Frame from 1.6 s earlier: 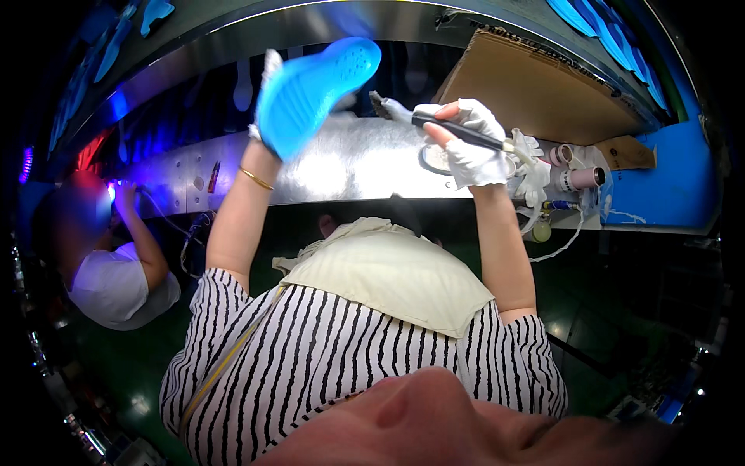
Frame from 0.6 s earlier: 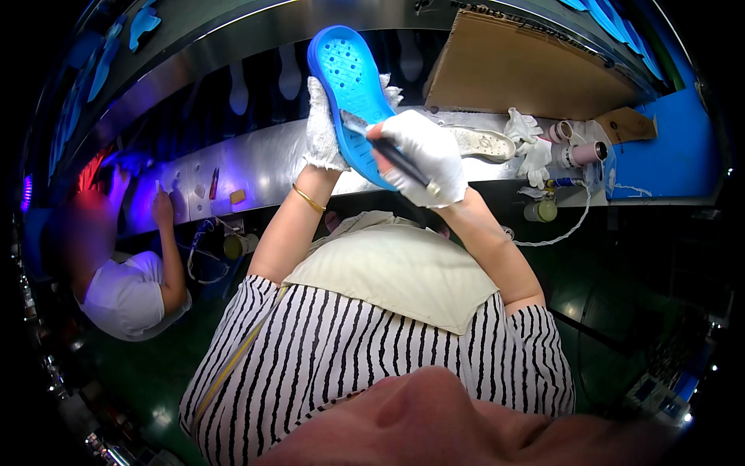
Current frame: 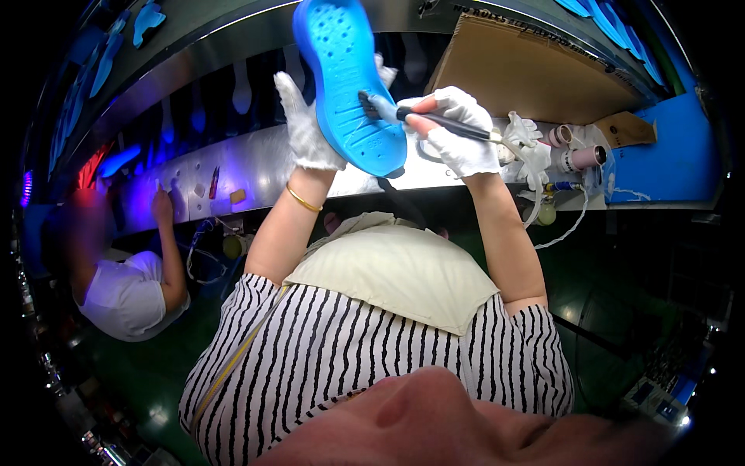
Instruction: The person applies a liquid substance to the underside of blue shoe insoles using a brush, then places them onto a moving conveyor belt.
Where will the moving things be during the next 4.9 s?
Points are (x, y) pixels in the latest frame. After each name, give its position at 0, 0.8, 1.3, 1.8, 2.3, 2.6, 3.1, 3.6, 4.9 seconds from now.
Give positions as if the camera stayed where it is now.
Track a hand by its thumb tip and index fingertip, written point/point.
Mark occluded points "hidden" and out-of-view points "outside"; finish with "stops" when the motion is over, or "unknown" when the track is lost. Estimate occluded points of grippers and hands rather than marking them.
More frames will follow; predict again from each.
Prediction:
black-handled glue brush: (431, 119) (404, 140) (413, 153) (395, 142) (441, 132) (405, 164) (409, 140) (461, 60) (423, 105)
blue shoe sole: (352, 84) (339, 55) (332, 47) (398, 73) (402, 102) (386, 64) (382, 81) (393, 94) outside
left hand: (273, 80)/(359, 53) (272, 64)/(353, 31) (271, 40)/(353, 21) (351, 43)/(375, 60) (381, 61)/(392, 84) (343, 54)/(403, 61) (337, 78)/(393, 77) (347, 80)/(400, 85) (173, 31)/(169, 27)
right hand: (408, 125)/(413, 114) (389, 147)/(390, 141) (397, 164)/(401, 156) (386, 154)/(382, 148) (426, 147)/(425, 140) (389, 164)/(393, 155) (388, 139)/(391, 130) (437, 60)/(445, 51) (400, 112)/(408, 100)

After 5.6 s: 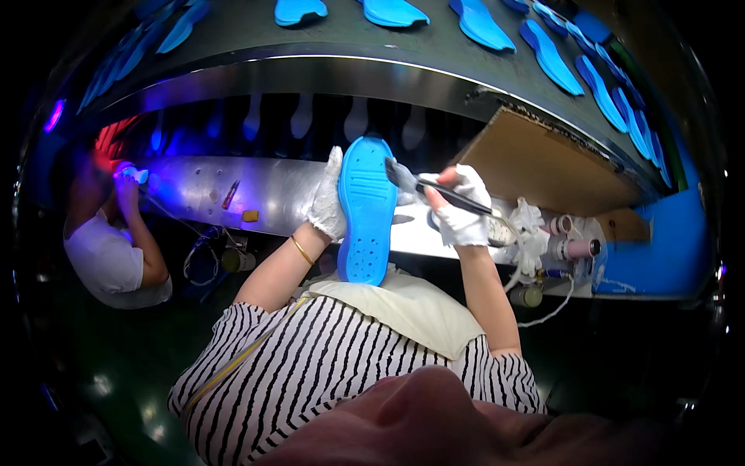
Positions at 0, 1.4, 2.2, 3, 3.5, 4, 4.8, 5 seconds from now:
black-handled glue brush: (445, 193) (421, 230) (421, 210) (418, 203) (440, 203) (457, 186) (412, 226) (449, 199)
blue shoe sole: (367, 212) (386, 194) (359, 134) (396, 156) (381, 143) (390, 189) (388, 154) (393, 153)
left hand: (331, 146)/(387, 155) (349, 167)/(397, 169) (286, 141)/(390, 109) (407, 118)/(408, 129) (383, 103)/(402, 115) (365, 156)/(403, 163) (345, 125)/(405, 129) (335, 128)/(410, 125)
right hand: (426, 191)/(441, 180) (413, 231)/(421, 224) (406, 218)/(410, 209) (404, 214)/(406, 210) (430, 212)/(430, 207) (436, 180)/(447, 175) (402, 217)/(406, 207) (428, 196)/(435, 189)

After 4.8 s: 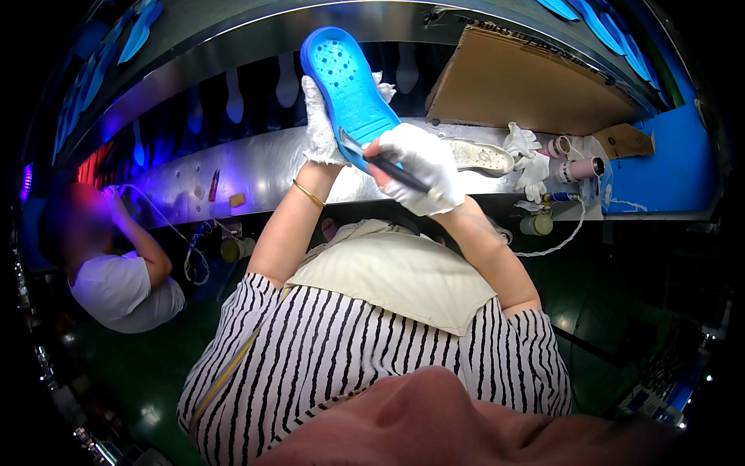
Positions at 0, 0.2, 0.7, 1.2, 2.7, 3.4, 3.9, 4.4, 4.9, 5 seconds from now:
black-handled glue brush: (390, 168) (425, 130) (413, 143) (412, 145) (440, 130) (425, 148) (465, 89) (426, 113) (443, 114) (436, 117)
blue shoe sole: (353, 99) (354, 95) (352, 59) hidden (402, 116) (380, 86) (386, 97) (372, 96) outside outside
left hand: (299, 80)/(366, 70) (286, 85)/(368, 63) (283, 77)/(362, 49) unknown
right hand: (378, 160)/(379, 148) (402, 132)/(407, 122) (392, 148)/(398, 141) (389, 151)/(393, 145) (420, 148)/(418, 139) (398, 149)/(401, 142) (434, 84)/(437, 80) (419, 122)/(416, 115) (423, 121)/(425, 108) (418, 122)/(420, 110)

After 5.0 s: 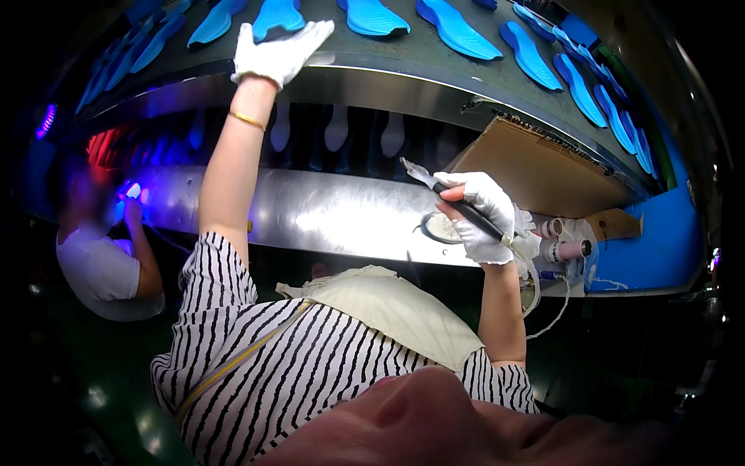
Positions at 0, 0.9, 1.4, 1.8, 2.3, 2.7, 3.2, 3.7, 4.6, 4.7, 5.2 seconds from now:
black-handled glue brush: (459, 204) (453, 195) (448, 198) (438, 180) (420, 217) (444, 234) (424, 232) (434, 210) (419, 216) (418, 222) (467, 203)
blue shoe sole: (215, 21) (186, 53) (353, 217) (402, 213) (388, 207) (392, 217) (381, 159) (348, 134) (399, 159) (397, 159) (380, 124)
left hand: (253, 25)/(309, 20) (124, 60)/(147, 49) (315, 143)/(371, 153) (358, 158)/(403, 154) (345, 151)/(403, 156) (352, 177)/(402, 187) (323, 148)/(406, 140) (279, 141)/(388, 103) (410, 121)/(419, 137) (410, 122)/(418, 138) (341, 94)/(390, 103)
right hand: (442, 204)/(447, 196) (435, 196)/(442, 186) (430, 198)/(442, 187) (417, 172)/(429, 167) (404, 212)/(413, 201) (426, 235)/(434, 229) (410, 234)/(415, 227) (417, 216)/(425, 204) (407, 228)/(410, 223) (408, 232)/(412, 226) (444, 207)/(451, 201)

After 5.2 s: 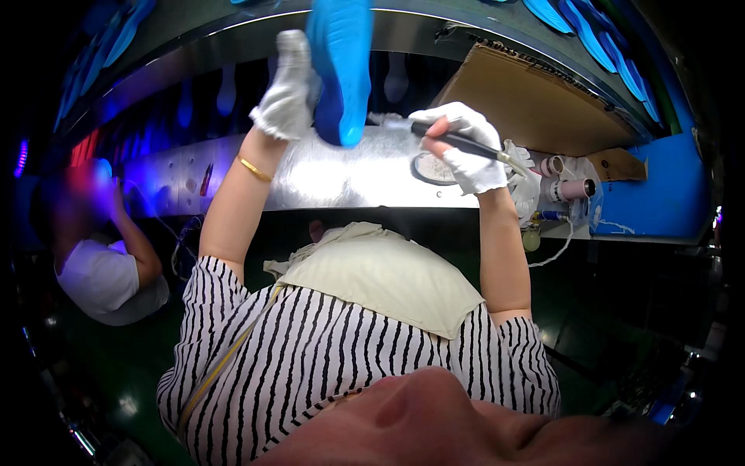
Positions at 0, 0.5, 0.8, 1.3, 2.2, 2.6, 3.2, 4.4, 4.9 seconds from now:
black-handled glue brush: (448, 137) (443, 120) (426, 142) (404, 180) (397, 178) (420, 154) (412, 164) (445, 147) (416, 159)
blue shoe sole: (341, 64) (385, 147) (383, 137) (360, 112) (361, 73) (359, 72) (387, 78) (407, 84) (398, 89)
left hand: (287, 39)/(350, 41) (357, 111)/(398, 117) (342, 98)/(393, 103) (313, 81)/(379, 80) (297, 75)/(375, 52) (299, 64)/(369, 52) (336, 52)/(384, 64) (366, 63)/(418, 82) (354, 82)/(405, 85)
right hand: (422, 144)/(430, 136) (417, 115)/(430, 110) (403, 136)/(413, 124) (385, 174)/(391, 161) (379, 179)/(390, 171) (399, 167)/(404, 161) (401, 175)/(404, 170) (426, 155)/(431, 146) (399, 155)/(406, 150)

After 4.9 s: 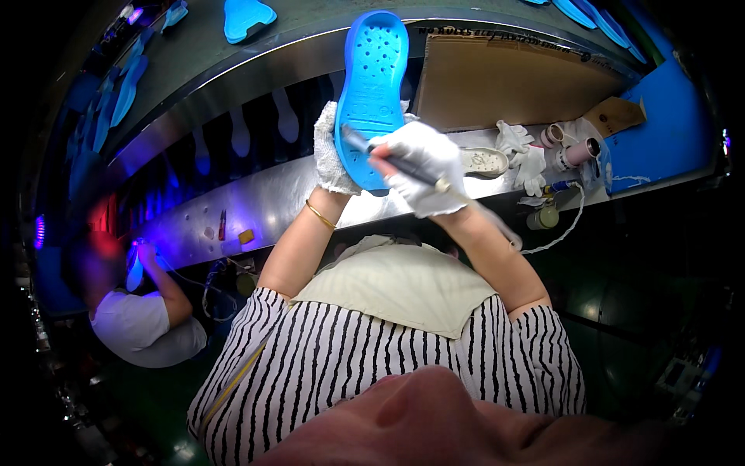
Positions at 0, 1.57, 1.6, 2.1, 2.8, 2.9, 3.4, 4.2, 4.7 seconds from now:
black-handled glue brush: (396, 160) (391, 125) (392, 125) (408, 121) (394, 115) (380, 120) (374, 156) (404, 159) (370, 171)
blue shoe sole: (371, 100) (173, 55) stops
blue shoe sole: (175, 15) (125, 99) (125, 99) (134, 171) (345, 167) (356, 165) (328, 177) (312, 152) (245, 132)
left hand: (327, 104)/(377, 95) (130, 118)/(125, 110) (130, 117)/(126, 110) (61, 200)/(77, 180) (293, 131)/(345, 108) (304, 130)/(352, 108) (285, 138)/(346, 115) (282, 142)/(350, 114) (221, 161)/(292, 86)
right hand: (379, 160)/(383, 153) (377, 136)/(381, 119) (376, 137)/(380, 119) (393, 130)/(397, 114) (371, 115)/(381, 106) (360, 122)/(370, 112) (356, 166)/(361, 151) (388, 166)/(391, 155) (359, 186)/(354, 173)

